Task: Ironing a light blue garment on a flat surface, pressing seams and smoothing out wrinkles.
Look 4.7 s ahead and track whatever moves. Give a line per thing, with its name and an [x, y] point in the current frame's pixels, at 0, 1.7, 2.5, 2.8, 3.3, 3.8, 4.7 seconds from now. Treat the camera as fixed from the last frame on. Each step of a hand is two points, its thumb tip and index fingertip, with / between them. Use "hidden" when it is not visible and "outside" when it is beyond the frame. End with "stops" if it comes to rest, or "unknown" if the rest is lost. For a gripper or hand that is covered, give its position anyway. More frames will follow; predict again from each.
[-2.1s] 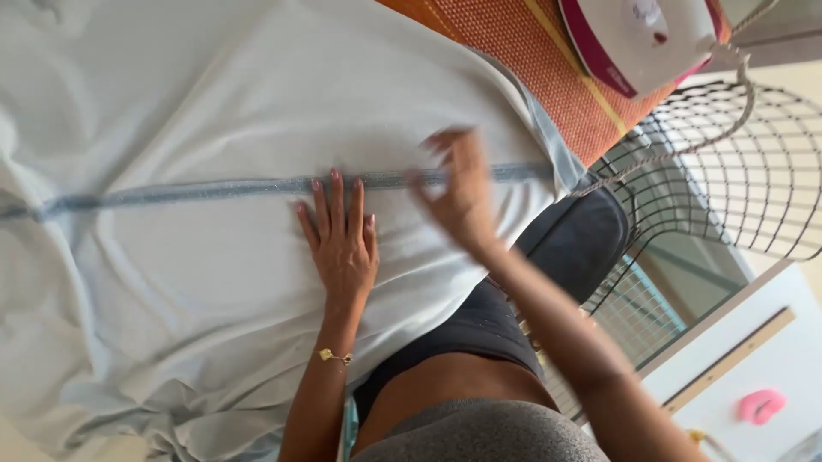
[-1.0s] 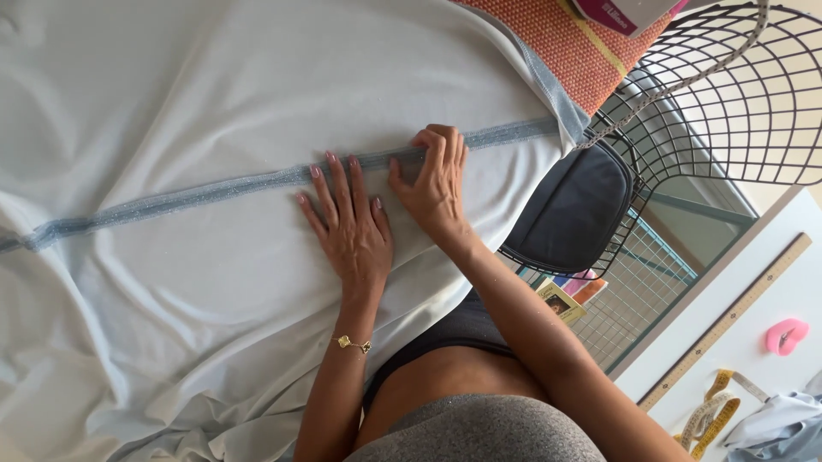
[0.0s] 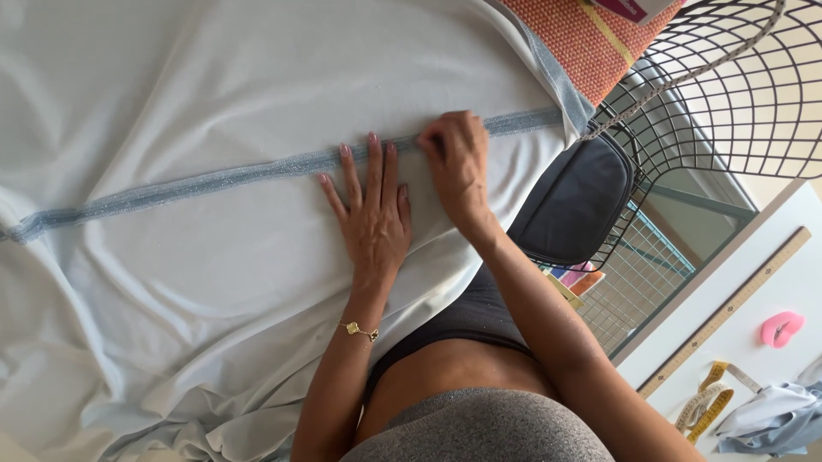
white and magenta iron: [638, 6] hidden outside outside stops
left hand: [403, 185]/[392, 145] [276, 251]/[233, 235] [323, 203]/[290, 169] [319, 195]/[276, 163] [336, 195]/[299, 159] stops

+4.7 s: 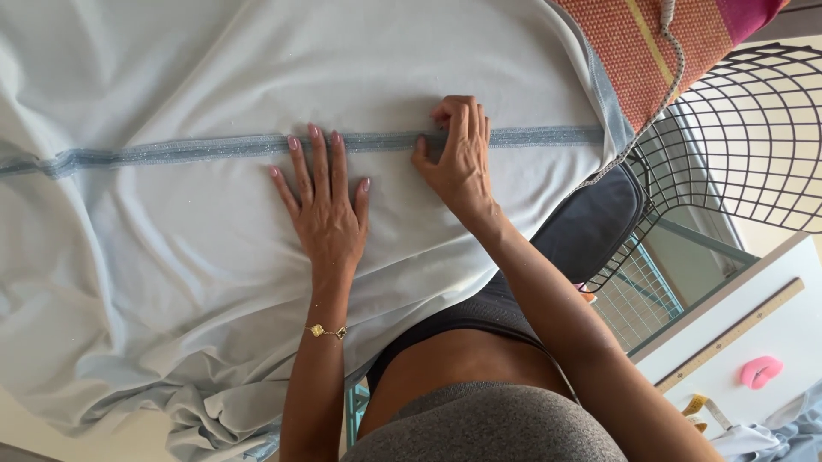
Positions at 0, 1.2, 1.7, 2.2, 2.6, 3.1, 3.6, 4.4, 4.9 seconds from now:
light blue garment: [263, 177] [261, 182] [253, 177] [242, 203] stops
left hand: [367, 177]/[337, 134] [273, 139]/[262, 94] [213, 175]/[171, 136] [199, 182]/[167, 147] [205, 179]/[168, 146] [204, 178]/[168, 144] [206, 180]/[168, 145] [293, 178]/[265, 143] [300, 172]/[282, 139]
right hand: [421, 145]/[432, 119] [395, 182]/[393, 121] [378, 177]/[377, 120] [219, 146]/[213, 151] [234, 129]/[220, 151] [256, 125]/[250, 148] [258, 124]/[256, 148] [294, 117]/[293, 147] [307, 124]/[312, 149]

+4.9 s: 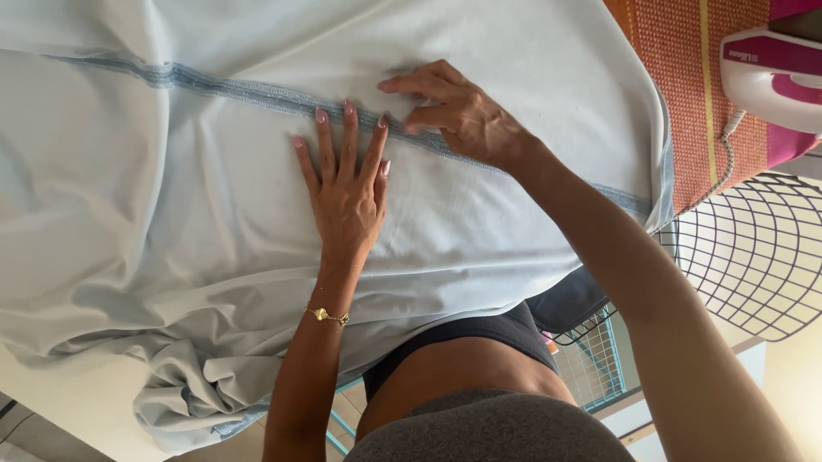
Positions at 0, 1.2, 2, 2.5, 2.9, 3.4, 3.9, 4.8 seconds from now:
light blue garment: [308, 173] [308, 173] [308, 173] [339, 149] [348, 139] [357, 141] [374, 154] [384, 166]
left hand: [382, 156]/[385, 120] [405, 163]/[403, 124] [445, 174]/[426, 130] [451, 149]/[434, 97] [505, 131]/[535, 99] [432, 59]/[448, 10] [107, 47]/outside outside
right hand: [446, 117]/[415, 139] [441, 141]/[441, 126] [576, 123]/[579, 105] [577, 206]/[606, 175] [571, 200]/[600, 168] [499, 141]/[513, 85] [645, 159]/[678, 134] [733, 220]/[734, 216]

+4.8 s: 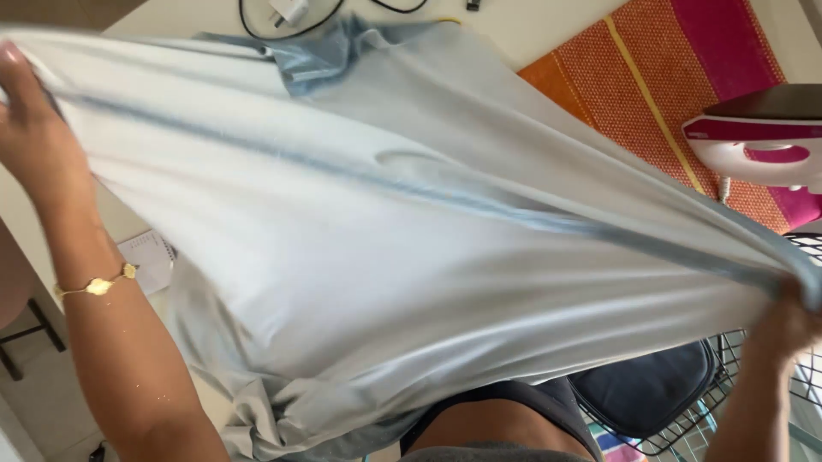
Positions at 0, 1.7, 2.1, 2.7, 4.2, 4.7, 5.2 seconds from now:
light blue garment: [405, 231] [444, 200] [448, 190] [419, 222] [455, 240] [454, 236] [458, 233]
left hand: [22, 60]/[9, 45] [288, 74]/[286, 73] [375, 124]/[372, 88] [520, 330]/[518, 330] [308, 167]/[310, 170] [512, 290]/[505, 247] [474, 311]/[459, 267]

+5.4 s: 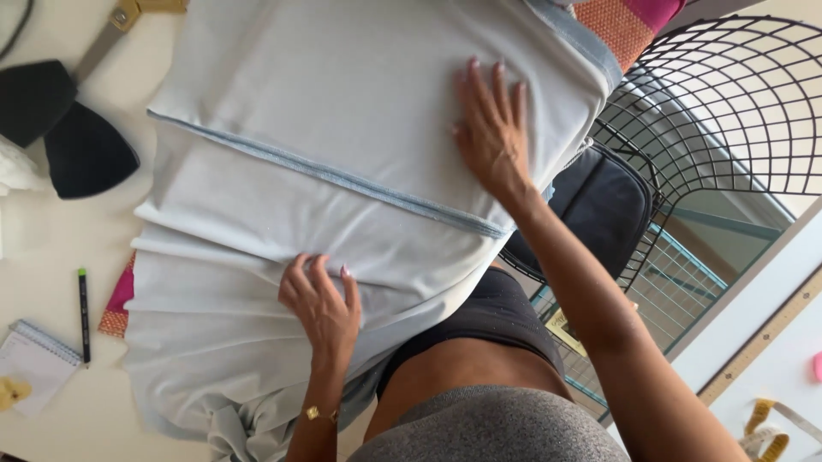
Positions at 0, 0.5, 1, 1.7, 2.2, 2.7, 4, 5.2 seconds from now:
white and magenta iron: outside outside outside outside outside hidden [358, 256] [238, 239]
left hand: [350, 266]/[332, 251] [382, 232]/[384, 206] [395, 225]/[385, 197] [398, 222]/[382, 192] [395, 223]/[379, 194] [394, 223]/[377, 192] [354, 215]/[341, 180] [173, 127]/[146, 107]
right hand: [446, 128]/[453, 78] [405, 188]/[405, 172] [392, 191]/[394, 183] [530, 136]/[539, 121] outside unknown

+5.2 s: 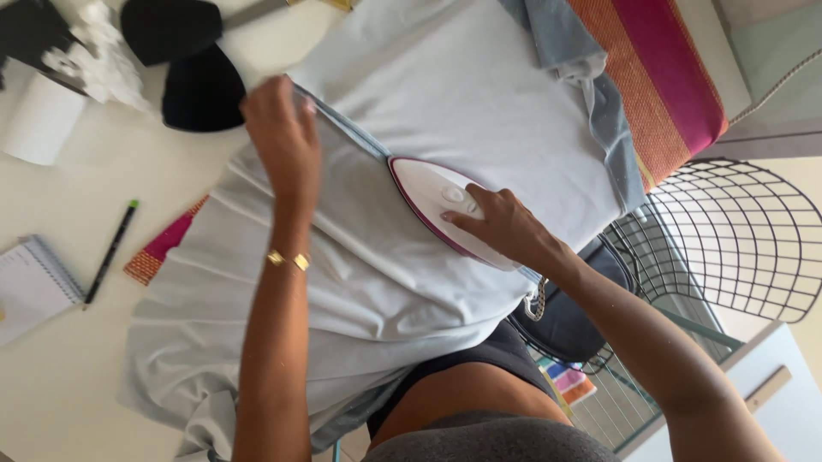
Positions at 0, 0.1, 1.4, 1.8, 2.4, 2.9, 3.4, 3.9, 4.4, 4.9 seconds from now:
light blue garment: [385, 225] [387, 220] [402, 186] [391, 212] stops
white and magenta iron: [452, 209] [454, 210] [447, 202] [415, 198] [391, 161] [371, 148] [359, 140] [359, 144] [361, 145] [384, 173]
left hand: [309, 102]/[294, 78] [287, 78]/[271, 61] [292, 72]/[279, 92] [293, 75]/[287, 70] [290, 72]/[286, 71] stops
right hand: [445, 215]/[466, 213] [445, 215]/[469, 216] [430, 203]/[448, 188] [405, 200]/[425, 182] [379, 161]/[401, 157] [358, 144]/[380, 143] [339, 134]/[366, 131] [341, 136]/[368, 133] [342, 139]/[368, 137] [365, 161]/[391, 142]

